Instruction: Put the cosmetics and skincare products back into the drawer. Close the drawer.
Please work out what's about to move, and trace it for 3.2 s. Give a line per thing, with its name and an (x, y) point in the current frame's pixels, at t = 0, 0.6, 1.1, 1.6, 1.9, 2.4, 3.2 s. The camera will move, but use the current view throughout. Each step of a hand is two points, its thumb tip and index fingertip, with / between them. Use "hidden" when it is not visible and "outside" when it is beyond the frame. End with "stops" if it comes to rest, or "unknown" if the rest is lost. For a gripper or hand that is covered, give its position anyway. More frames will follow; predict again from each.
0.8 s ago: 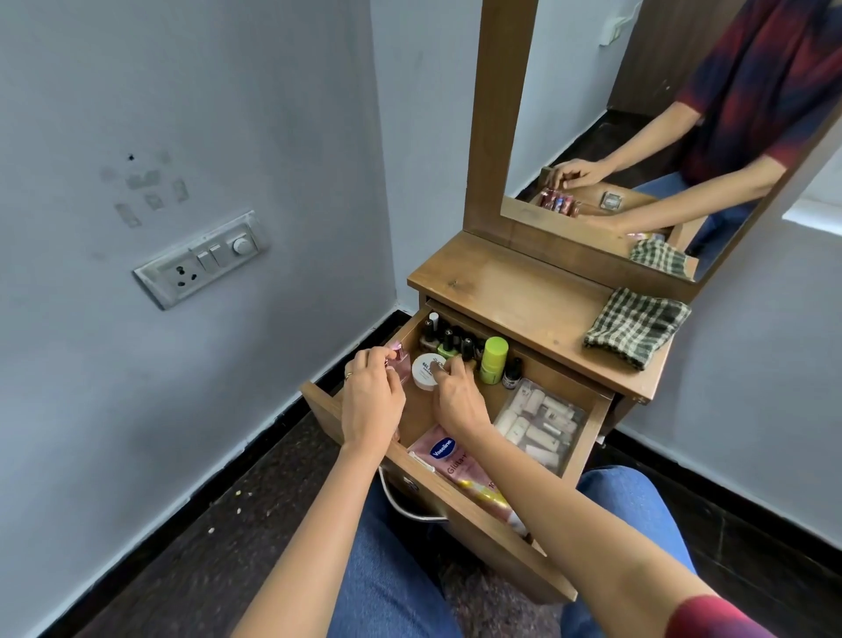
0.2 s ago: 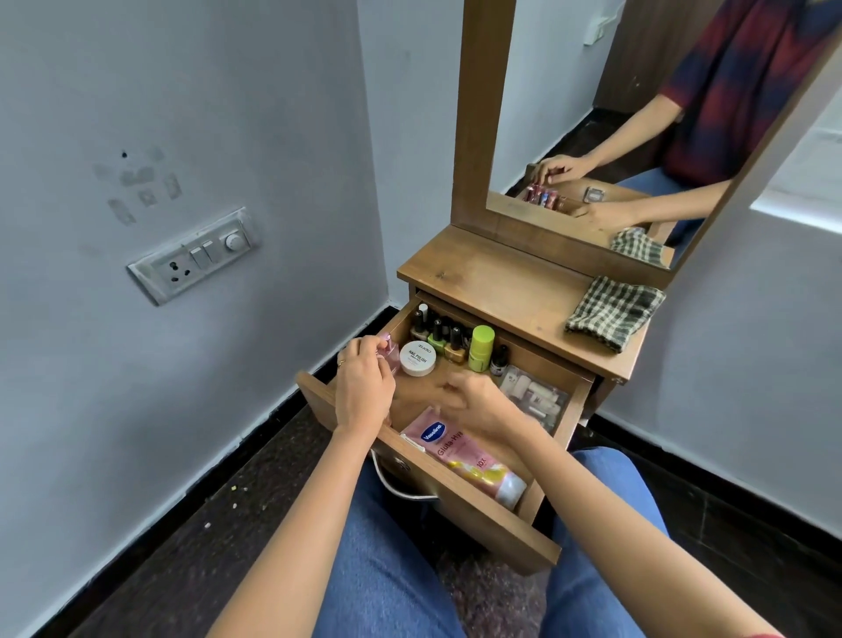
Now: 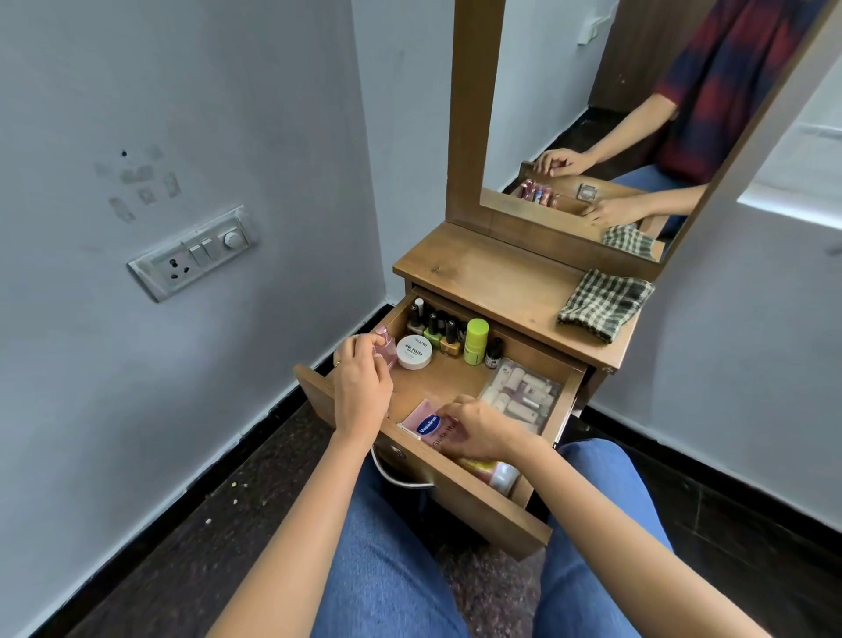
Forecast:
wooden drawer with metal handle: (437, 428) (437, 428) (436, 429) (453, 400) (471, 375) (492, 340) (501, 333)
pink Vaseline lotion tube: (457, 449) (462, 450) (491, 469) (491, 469) (491, 469) hidden hidden
left hand: (378, 358)/(381, 345) (383, 372)/(386, 363) (408, 392)/(401, 375) (436, 376)/(426, 343) (470, 345)/(446, 311) (501, 340)/(481, 296) (495, 337)/(485, 292)
right hand: (438, 443)/(436, 411) (448, 437)/(442, 405) (459, 428)/(451, 405) (476, 452)/(474, 404) (500, 408)/(505, 359) (534, 357)/(541, 319) (543, 331)/(533, 319)

